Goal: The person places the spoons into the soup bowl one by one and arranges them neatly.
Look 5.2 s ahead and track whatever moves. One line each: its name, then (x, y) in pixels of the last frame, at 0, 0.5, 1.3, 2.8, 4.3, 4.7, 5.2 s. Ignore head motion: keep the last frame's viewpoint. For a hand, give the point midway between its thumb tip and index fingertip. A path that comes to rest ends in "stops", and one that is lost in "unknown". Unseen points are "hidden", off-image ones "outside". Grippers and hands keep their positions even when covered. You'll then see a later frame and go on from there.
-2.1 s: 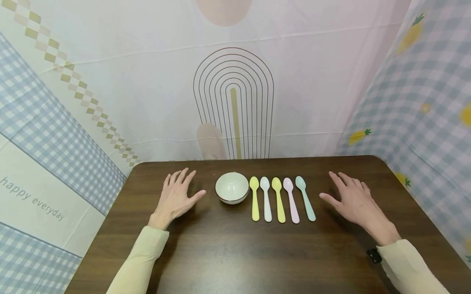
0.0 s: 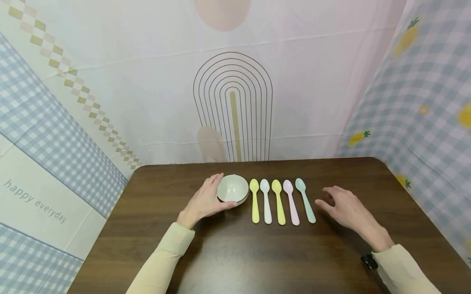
right hand: (321, 197) (318, 203) (314, 211) (313, 216) stops

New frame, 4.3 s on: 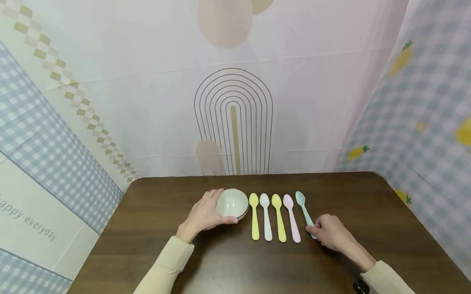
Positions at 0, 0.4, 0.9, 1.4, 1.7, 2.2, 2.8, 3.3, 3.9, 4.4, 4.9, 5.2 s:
mint green plastic spoon: (306, 214) (306, 212) (307, 211) (305, 210) (304, 208) (295, 204) (291, 204) (284, 203) (268, 201) (259, 200) (248, 199) (245, 199)
right hand: (313, 232) (314, 231) (314, 231) (312, 229) (308, 228) (306, 220) (304, 213) (298, 210) (283, 206) (271, 205) (261, 201) (258, 201)

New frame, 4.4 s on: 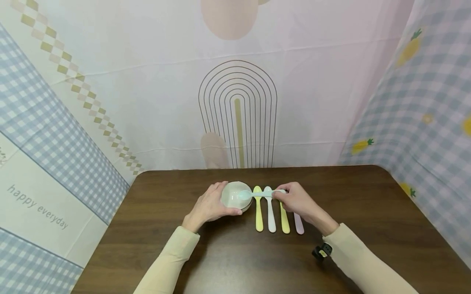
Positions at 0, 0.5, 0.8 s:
mint green plastic spoon: (263, 194) (252, 192) (250, 192)
right hand: (275, 198) (265, 194) (262, 195)

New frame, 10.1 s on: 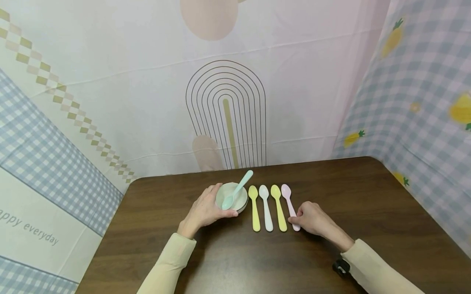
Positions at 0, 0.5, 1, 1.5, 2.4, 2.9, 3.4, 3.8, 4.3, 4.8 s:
pink plastic spoon: (291, 207) (291, 208) (291, 205) (291, 203) (294, 201) (293, 198) (292, 194) (292, 192) (288, 192) (283, 194)
right hand: (296, 223) (295, 222) (295, 220) (294, 219) (295, 215) (297, 208) (298, 204) (300, 200) (298, 200) (293, 202)

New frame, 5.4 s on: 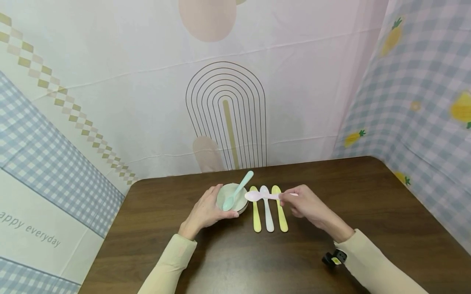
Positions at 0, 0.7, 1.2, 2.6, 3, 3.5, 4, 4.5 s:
pink plastic spoon: (271, 196) (255, 198) (250, 199) (244, 198) (243, 196) (242, 194) stops
right hand: (282, 202) (266, 204) (260, 204) (254, 199) (254, 197) (252, 194) (250, 190) (250, 191)

